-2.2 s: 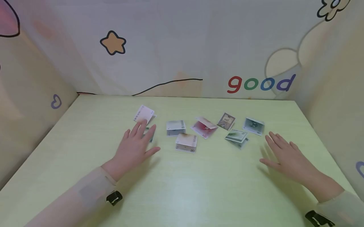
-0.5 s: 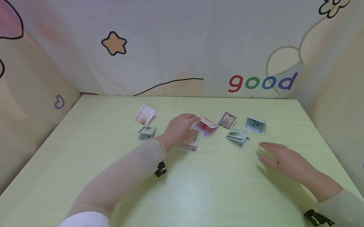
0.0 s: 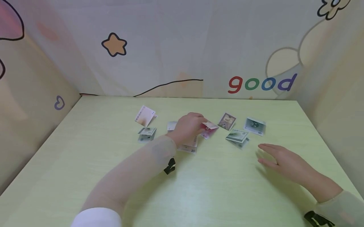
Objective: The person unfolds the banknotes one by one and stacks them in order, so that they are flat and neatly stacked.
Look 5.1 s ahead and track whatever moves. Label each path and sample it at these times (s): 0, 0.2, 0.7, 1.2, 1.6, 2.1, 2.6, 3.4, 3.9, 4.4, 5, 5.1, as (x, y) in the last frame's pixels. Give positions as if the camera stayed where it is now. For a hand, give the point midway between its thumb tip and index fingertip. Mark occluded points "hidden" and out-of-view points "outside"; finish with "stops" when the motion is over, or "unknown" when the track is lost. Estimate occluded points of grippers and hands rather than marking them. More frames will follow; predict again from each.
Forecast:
pink 100 banknote: (209, 129) (209, 129) (209, 130) (208, 131) (207, 130) (209, 128) (214, 132) (218, 144) (216, 155) (212, 167) stops
folded tan 20 banknote: (189, 147) (189, 147) (189, 147) (189, 147) (190, 147) (190, 149) (192, 150) (192, 150) (191, 147) (190, 143) (196, 140) (196, 140)
left hand: (206, 126) (207, 126) (206, 125) (207, 121) (208, 117) (208, 113) (211, 115) (206, 126) (200, 139) (193, 153) (194, 150) (195, 149)

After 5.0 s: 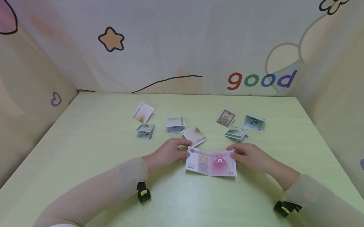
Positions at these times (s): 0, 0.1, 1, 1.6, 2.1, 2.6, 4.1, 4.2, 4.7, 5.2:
pink 100 banknote: (211, 163) (212, 161) (208, 165) (209, 165) (209, 166) (206, 166) stops
left hand: (192, 147) (194, 146) (190, 155) (205, 179) (205, 183) (204, 183) (205, 185) (206, 186) (207, 186) (206, 183)
right hand: (227, 151) (228, 150) (222, 169) (221, 170) (220, 171) (210, 173) (207, 173) (207, 173) unknown

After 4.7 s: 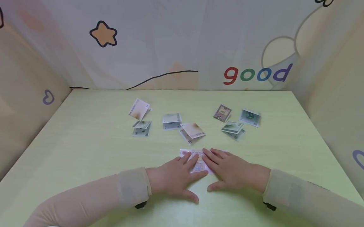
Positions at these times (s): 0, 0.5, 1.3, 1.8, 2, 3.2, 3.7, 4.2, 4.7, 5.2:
left hand: (204, 181) (203, 177) (199, 166) (180, 143) (176, 138) (168, 122) (167, 122) (167, 122) (165, 118) (162, 114)

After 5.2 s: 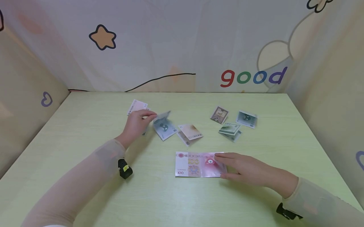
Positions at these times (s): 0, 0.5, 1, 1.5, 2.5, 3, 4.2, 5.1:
green 50 banknote: (164, 125) (162, 128) (164, 128) (172, 133) (194, 139) (201, 140) (201, 148) (202, 156)
left hand: (160, 116) (154, 114) (152, 113) (159, 117) (176, 125) (183, 131) (186, 137) (191, 154)

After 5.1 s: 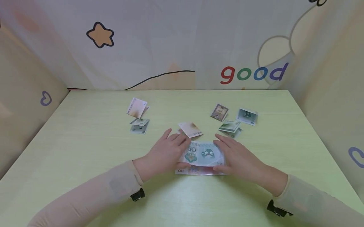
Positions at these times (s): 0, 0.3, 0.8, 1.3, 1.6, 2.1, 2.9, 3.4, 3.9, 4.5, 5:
green 50 banknote: (202, 154) (202, 159) (203, 162) (202, 162) (202, 163) (200, 163) (202, 164) (202, 164) (198, 164) stops
left hand: (191, 151) (192, 157) (191, 162) (190, 163) (190, 164) (189, 164) (199, 176) (200, 177) (200, 179) stops
right hand: (213, 152) (214, 156) (215, 158) (214, 160) (212, 160) (213, 168) (216, 165) (213, 170) (205, 170) stops

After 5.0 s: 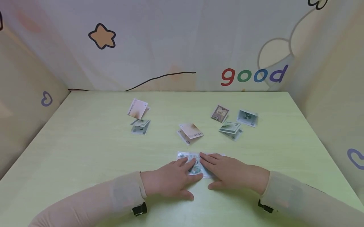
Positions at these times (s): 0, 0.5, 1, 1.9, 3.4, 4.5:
left hand: (200, 182) (200, 181) (201, 181) (201, 178) (199, 174) (200, 177)

